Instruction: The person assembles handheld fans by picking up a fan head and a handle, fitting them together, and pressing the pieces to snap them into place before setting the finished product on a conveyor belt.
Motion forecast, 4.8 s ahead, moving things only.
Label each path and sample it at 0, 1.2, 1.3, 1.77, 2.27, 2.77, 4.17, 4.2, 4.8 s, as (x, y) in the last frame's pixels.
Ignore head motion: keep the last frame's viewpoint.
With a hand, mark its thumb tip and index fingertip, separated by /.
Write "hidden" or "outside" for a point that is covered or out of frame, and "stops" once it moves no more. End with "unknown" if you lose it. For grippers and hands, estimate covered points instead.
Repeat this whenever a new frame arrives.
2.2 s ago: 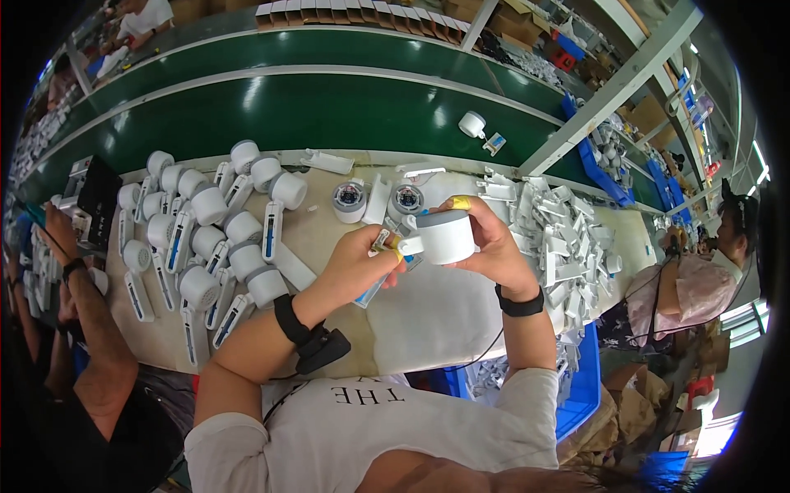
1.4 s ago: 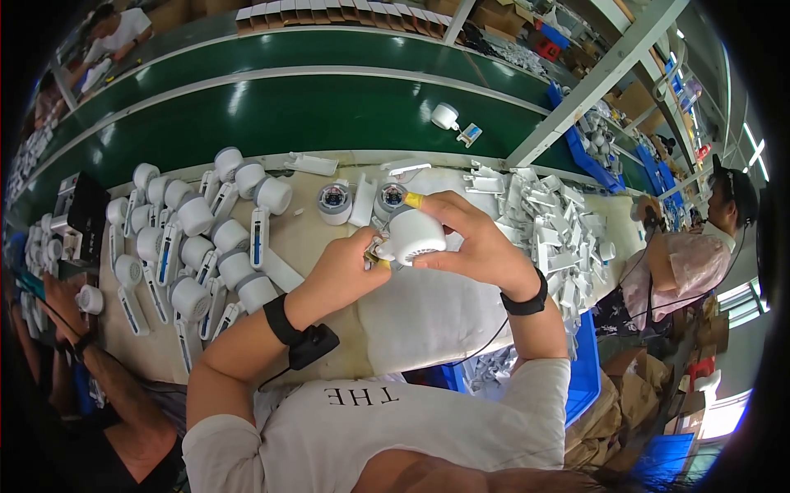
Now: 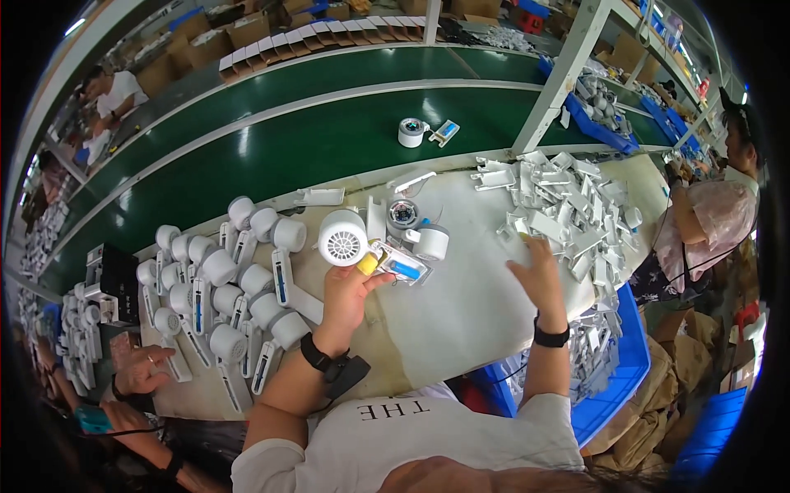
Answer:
white handheld fan with blue battery: (355, 245) (330, 279) (329, 279) (329, 285) (327, 271) (328, 275) (342, 283) (343, 284) (330, 270)
white plastic handle cover: hidden (377, 289) (377, 288) (378, 293) (375, 284) (370, 311) (374, 313) (376, 312) (375, 283)
left hand: (369, 260)/(377, 245) (361, 282)/(351, 255) (362, 283)/(354, 259) (357, 287)/(350, 261) (348, 279)/(348, 253) (353, 299)/(348, 258) (366, 293)/(352, 267) (367, 292)/(353, 265) (350, 279)/(344, 261)
right hand: (512, 266)/(524, 239) (387, 297)/(384, 265) (387, 297)/(383, 266) (389, 296)/(385, 269) (391, 289)/(387, 267) (385, 314)/(374, 287) (377, 319)/(377, 283) (375, 321)/(377, 282) (392, 293)/(377, 251)

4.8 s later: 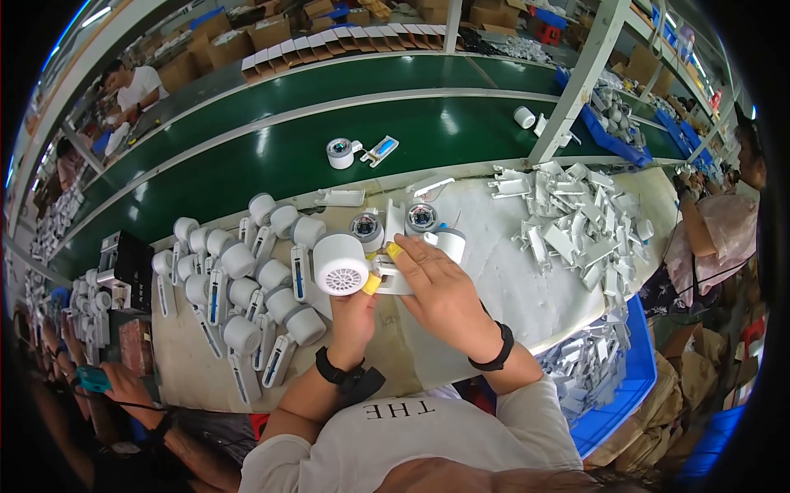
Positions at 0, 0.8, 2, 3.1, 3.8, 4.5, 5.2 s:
white handheld fan with blue battery: (352, 267) (314, 268) (177, 312) stops
white handheld fan with blue battery: (347, 153) (347, 153) (320, 160) (430, 273) (414, 266) (399, 270) (349, 251)
left hand: (370, 278)/(365, 260) (345, 272)/(346, 245) (235, 249)/(257, 250) (390, 283)/(401, 275) (394, 283)/(396, 273) (400, 302)/(394, 273) (335, 272)/(352, 263)
right hand: (411, 293)/(399, 251) (401, 296)/(414, 291) (344, 166)/(353, 170) (444, 281)/(448, 224) (442, 268)/(434, 224) (426, 279)/(404, 235) (549, 245)/(553, 224)

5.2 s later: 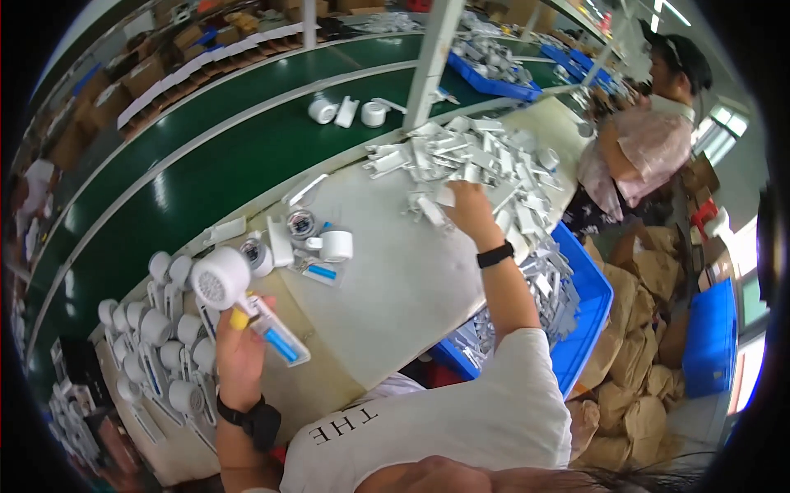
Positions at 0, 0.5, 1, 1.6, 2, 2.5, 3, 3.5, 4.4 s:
white handheld fan with blue battery: (232, 288) (248, 291) (264, 290) (256, 310) (223, 317) (221, 309) (129, 371) (138, 392) (133, 395)
white handheld fan with blue battery: (328, 111) (328, 111) (328, 111) (328, 111) (328, 111) (328, 111) (328, 111) (273, 134) (165, 219)
white plastic handle cover: (444, 196) (429, 248) (393, 275) (292, 304) (283, 313) (288, 313) (183, 373) hidden hidden
left hand: (234, 309)/(249, 294) (267, 301)/(270, 282) (280, 298)/(279, 281) (281, 310)/(271, 291) (250, 307)/(247, 282) (243, 308)/(246, 280) (152, 362)/(145, 346) (154, 408)/(144, 411) (213, 228)/(253, 229)
right hand: (450, 207)/(448, 185) (440, 235)/(424, 227) (396, 287)/(399, 257) (303, 309)/(283, 279) (305, 314)/(304, 277) (307, 319)/(319, 313) (294, 339)/(281, 316) (310, 149)/(304, 149) (260, 236)/(256, 215)

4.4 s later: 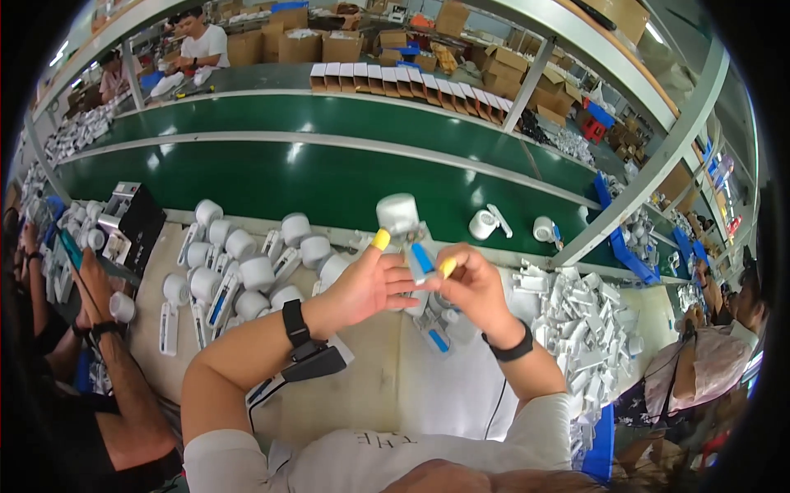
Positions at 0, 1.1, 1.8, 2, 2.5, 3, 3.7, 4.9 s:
white handheld fan with blue battery: (402, 224) (420, 405) (467, 368) (465, 366) (459, 368) (461, 362) (465, 339) (425, 346)
white plastic handle cover: hidden hidden hidden hidden hidden hidden (562, 356) (422, 369)
left hand: (385, 242)/(414, 266) (400, 332)/(413, 327) (404, 344)/(418, 345) (412, 351)/(419, 350) (414, 359)/(414, 351) (411, 368)/(407, 349) (374, 330)/(390, 324) (385, 339)/(395, 317)
right hand: (432, 284)/(443, 266) (456, 378)/(448, 322) (467, 374)/(472, 318) (465, 375)/(481, 308) (459, 375)/(470, 311) (450, 365)/(451, 310) (548, 356)/(567, 341) (421, 381)/(430, 361)

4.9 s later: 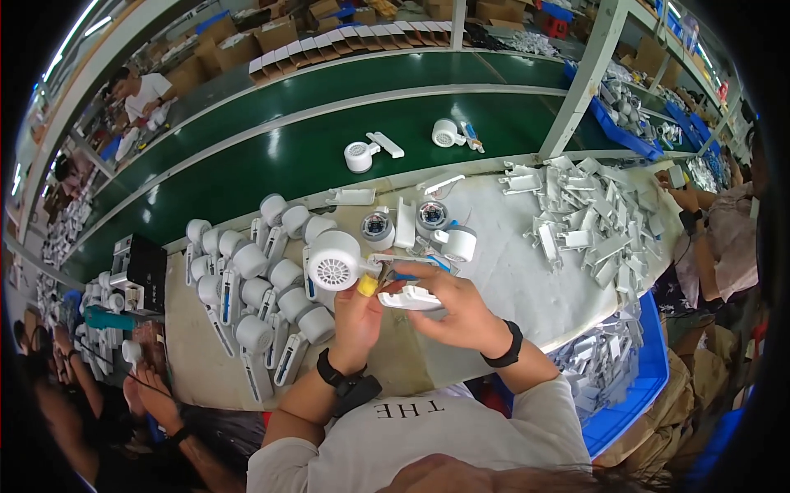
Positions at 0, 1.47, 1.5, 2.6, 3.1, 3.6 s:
white handheld fan with blue battery: (344, 263) (347, 273) (347, 273) (353, 300) (326, 430) (248, 381)
white plastic handle cover: (411, 298) (393, 284) (393, 284) (407, 323) (390, 406) (281, 350)
left hand: (368, 280)/(373, 255) (366, 283)/(367, 264) (367, 284)/(367, 265) (388, 312)/(383, 281) (345, 319)/(349, 314) (250, 352)/(242, 325)
right hand: (416, 311)/(413, 287) (410, 298)/(396, 262) (409, 297)/(395, 261) (404, 350)/(421, 330) (385, 394)/(380, 376) (399, 356)/(398, 337)

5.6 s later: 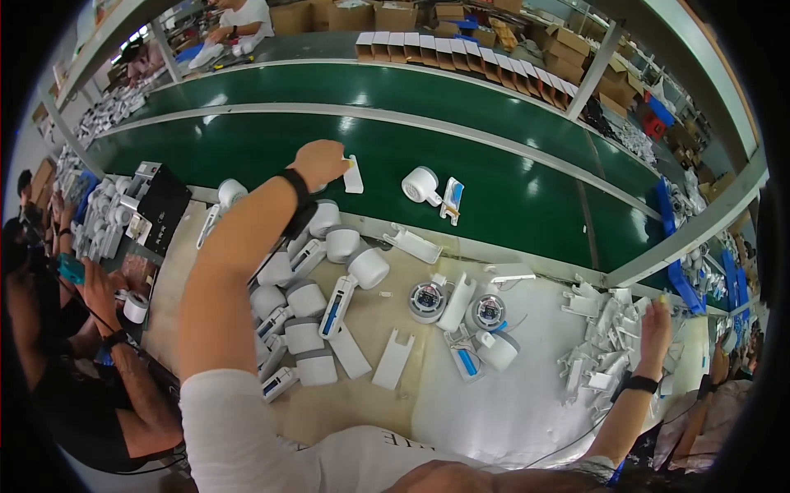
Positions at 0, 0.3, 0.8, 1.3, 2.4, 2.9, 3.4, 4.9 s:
white handheld fan with blue battery: (343, 173) (311, 171) (323, 169) (452, 387) (459, 388) (468, 381) (455, 371) (400, 326)
left hand: (343, 168)/(335, 166) (356, 173)/(347, 165) (338, 166)/(339, 163) (418, 370)/(458, 338) (411, 381)/(432, 372) (417, 388)/(424, 379) (413, 391)/(416, 365) (400, 347)/(419, 337)
right hand: (668, 310)/(663, 304) (578, 362)/(574, 353) (531, 401)/(530, 388) (479, 417)/(455, 357) (481, 406)/(470, 355) (462, 411)/(500, 349) (459, 408)/(480, 340) (502, 413)/(520, 388)

